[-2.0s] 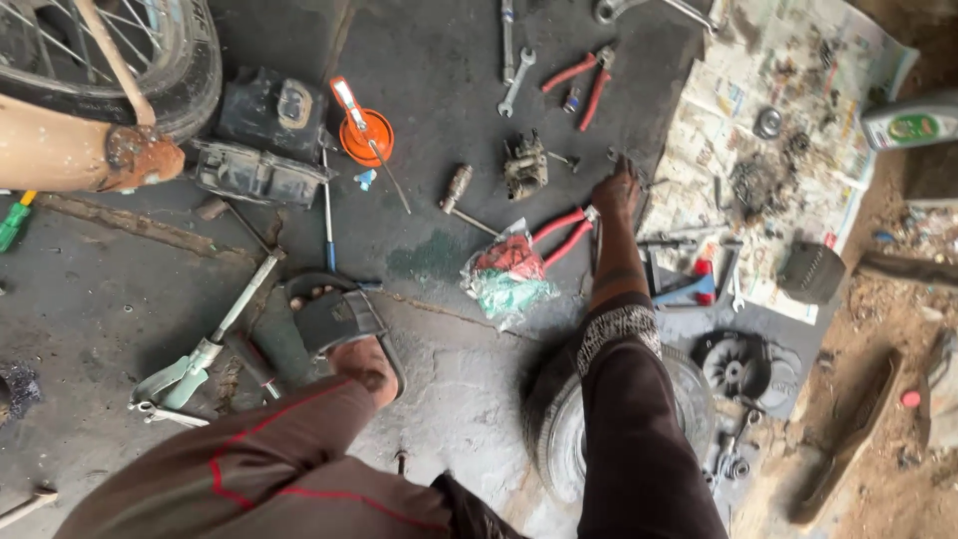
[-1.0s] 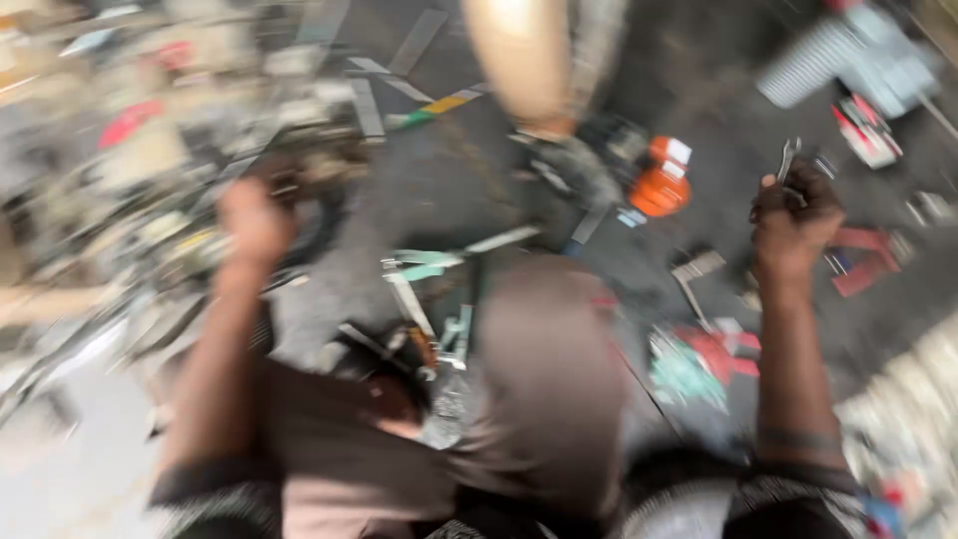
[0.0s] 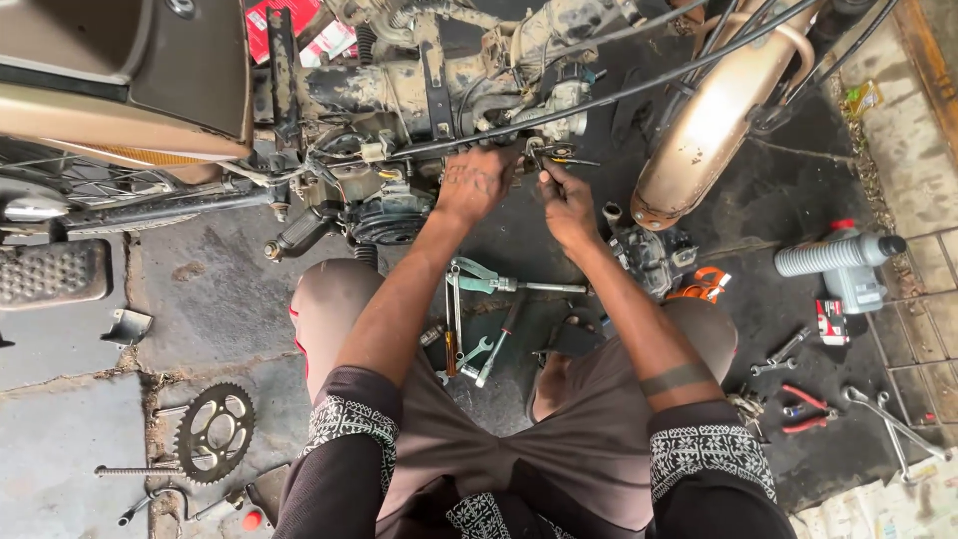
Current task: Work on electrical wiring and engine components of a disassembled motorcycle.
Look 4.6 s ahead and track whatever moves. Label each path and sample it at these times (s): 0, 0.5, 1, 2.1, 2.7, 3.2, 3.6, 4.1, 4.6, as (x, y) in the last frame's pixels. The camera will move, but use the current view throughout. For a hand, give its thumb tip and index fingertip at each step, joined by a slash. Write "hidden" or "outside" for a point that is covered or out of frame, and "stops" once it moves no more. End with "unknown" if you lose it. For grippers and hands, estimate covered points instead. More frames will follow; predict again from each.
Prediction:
small steel spanner: (543, 168) (537, 177) (541, 169) (530, 176) (540, 172) (536, 174) (534, 172) (534, 170) (524, 172)
right hand: (539, 177)/(536, 159) (535, 172)/(530, 183) (534, 177)/(529, 186) (526, 176)/(530, 180) (532, 181)/(537, 168) (526, 189)/(533, 204) (529, 175)/(534, 184) (529, 175)/(523, 192) (524, 170)/(521, 174)

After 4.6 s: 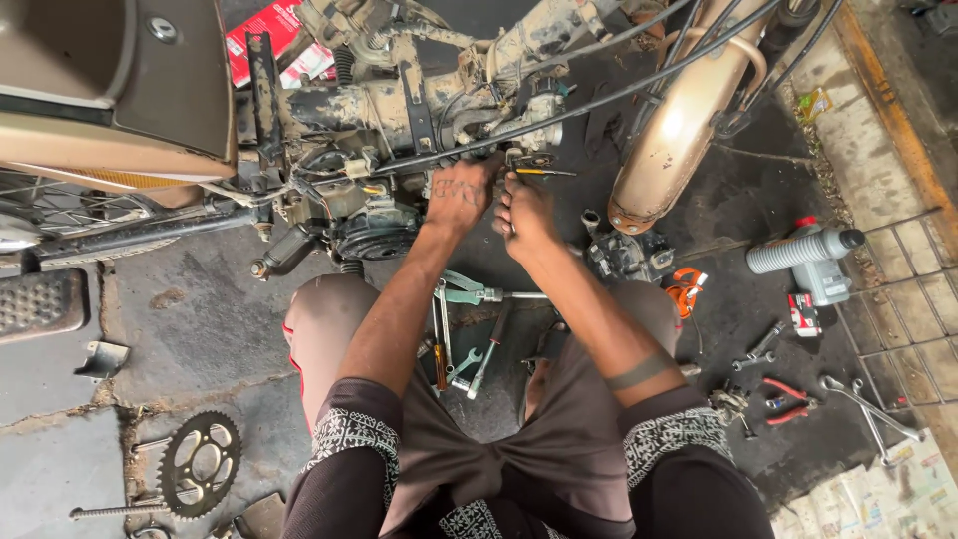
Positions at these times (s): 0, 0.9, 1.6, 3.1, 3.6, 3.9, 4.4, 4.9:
left hand: (488, 174)/(500, 158) (492, 177)/(501, 164) (493, 183)/(506, 158) (428, 177)/(423, 181) (385, 194)/(388, 170) (371, 200)/(360, 180) (337, 229)/(316, 215) (476, 192)/(464, 189)
right hand: (508, 175)/(505, 179) (514, 179)/(506, 175) (520, 178)/(523, 206) (477, 246)/(481, 244) (429, 156)/(427, 163) (429, 157)/(429, 166) (423, 190)/(425, 190) (572, 200)/(575, 198)

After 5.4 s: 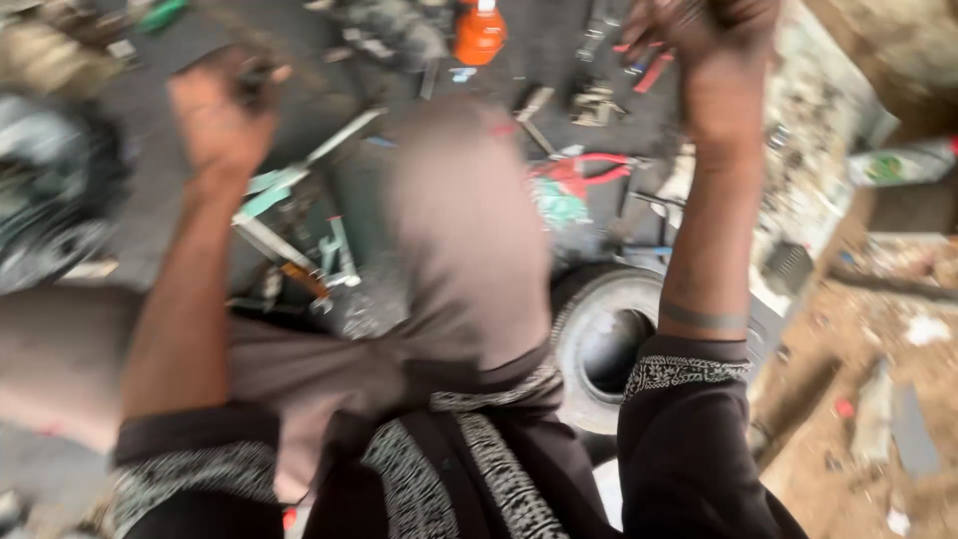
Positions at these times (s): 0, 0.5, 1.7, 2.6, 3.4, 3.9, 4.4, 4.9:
long dusty bent hose: (358, 515) (358, 515) (358, 515) (358, 515) outside outside outside outside
left hand: (285, 71)/(263, 69) (325, 146)/(314, 134) (200, 497)/(172, 506) (401, 487)/(389, 512) outside outside outside outside
right hand: (663, 6)/(657, 23) (533, 221)/(561, 189) (361, 177)/(377, 168) (343, 263)/(339, 254) (265, 128)/(261, 126) outside outside outside

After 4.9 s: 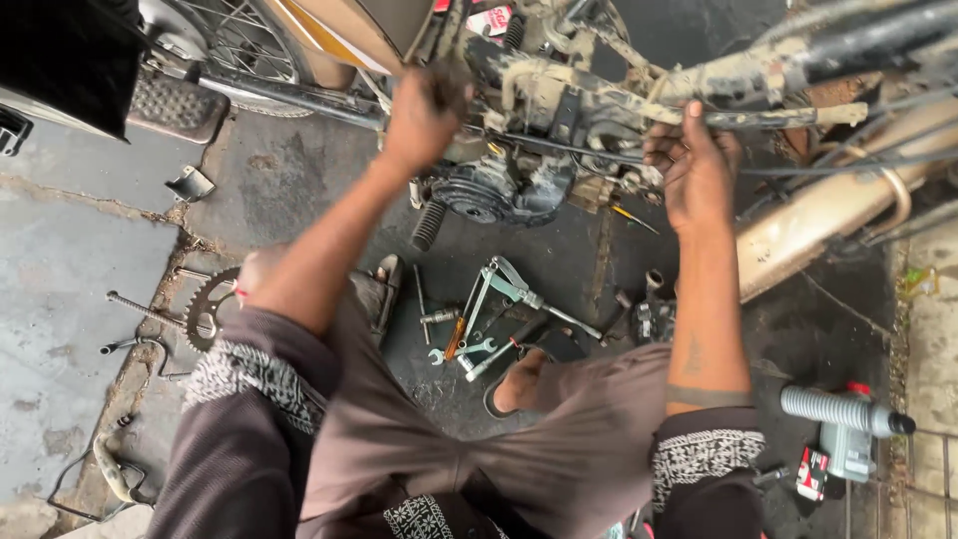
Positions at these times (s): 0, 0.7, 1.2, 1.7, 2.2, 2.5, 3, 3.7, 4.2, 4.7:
long dusty bent hose: (666, 114) (635, 121) (618, 120) (640, 124) (642, 137) (593, 226) (488, 326) (464, 298) stops
wire bundle with white connector: (495, 120) (495, 120) (495, 120) (495, 120) (474, 141) (470, 162) (462, 155) (471, 151) (472, 145) (499, 106)
left hand: (474, 105)/(463, 97) (519, 171)/(482, 120) (479, 172)/(464, 151) (502, 168)/(479, 120) (514, 153)/(503, 144) (488, 163)/(490, 166) (470, 169)/(471, 165) (453, 186)/(463, 170) (462, 192)/(466, 171) (443, 121)/(437, 98)
right hand: (695, 107)/(674, 119) (642, 111)/(631, 129) (621, 113)/(615, 124) (659, 124)/(650, 127) (657, 152)/(654, 137) (598, 198)/(586, 208) (486, 310)/(501, 309) (472, 180)/(467, 170) (483, 165)/(466, 167) (506, 132)/(510, 125)

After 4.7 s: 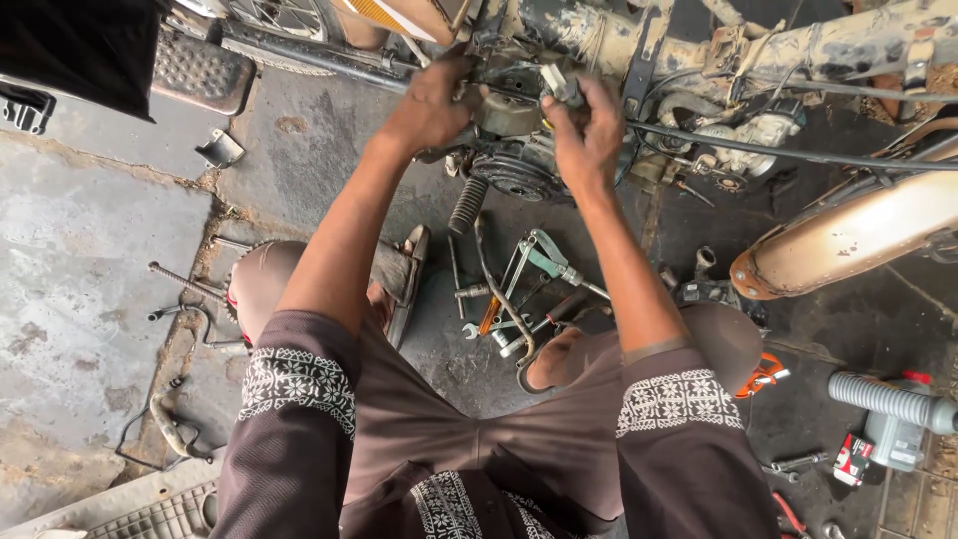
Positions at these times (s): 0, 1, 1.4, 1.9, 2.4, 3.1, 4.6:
wire bundle with white connector: (554, 81) (488, 101) (482, 104) (480, 118) (496, 98) (510, 79) (495, 70)
left hand: (480, 90)/(473, 61) (493, 103)/(479, 92) (474, 89)/(468, 80) (615, 172)/(620, 155) (476, 84)/(468, 66) (480, 114)/(476, 108) (477, 54)/(454, 40)
right hand: (553, 103)/(558, 94) (492, 136)/(488, 105) (494, 135)/(484, 97) (495, 139)/(486, 105) (492, 122)/(504, 74) (511, 85)/(517, 71) (495, 73)/(505, 57)

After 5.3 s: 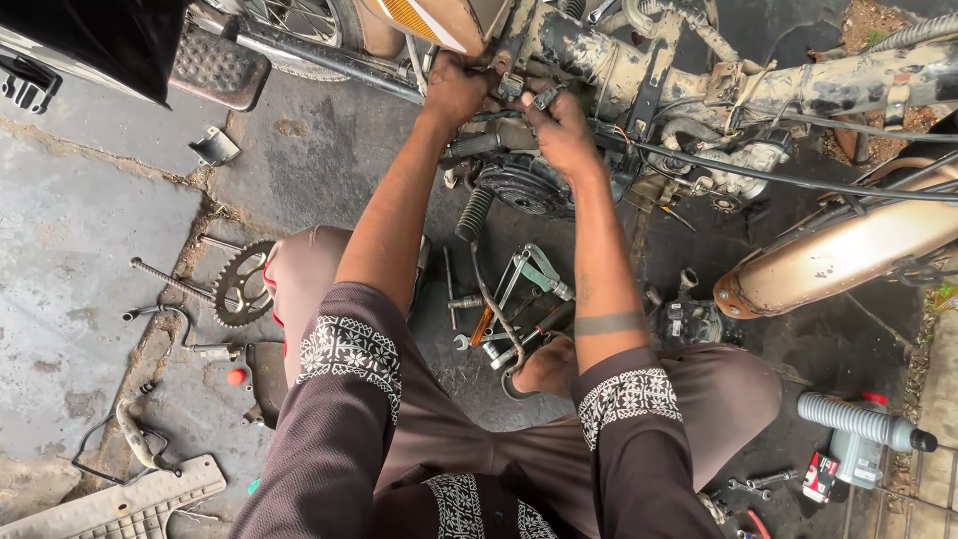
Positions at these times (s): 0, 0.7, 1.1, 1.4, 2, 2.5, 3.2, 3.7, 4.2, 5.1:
wire bundle with white connector: (512, 88) (546, 79) (544, 87) (527, 92) stops
left hand: (499, 73)/(487, 65) (520, 80)/(499, 72) (498, 77)/(485, 64) (503, 73)/(481, 58) (504, 83)/(485, 70) (501, 86)/(492, 73) (511, 92)/(482, 68) (510, 91)/(504, 77) (510, 91)/(502, 77) (504, 81)/(489, 71)
right hand: (520, 98)/(522, 87) (572, 58)/(535, 79) (541, 99)/(546, 73) (523, 109)/(532, 85) (512, 104)/(528, 90) (519, 97)/(536, 78) (511, 91)/(535, 75) (514, 93)/(532, 75) (520, 96)/(537, 80) (522, 87)/(546, 64)

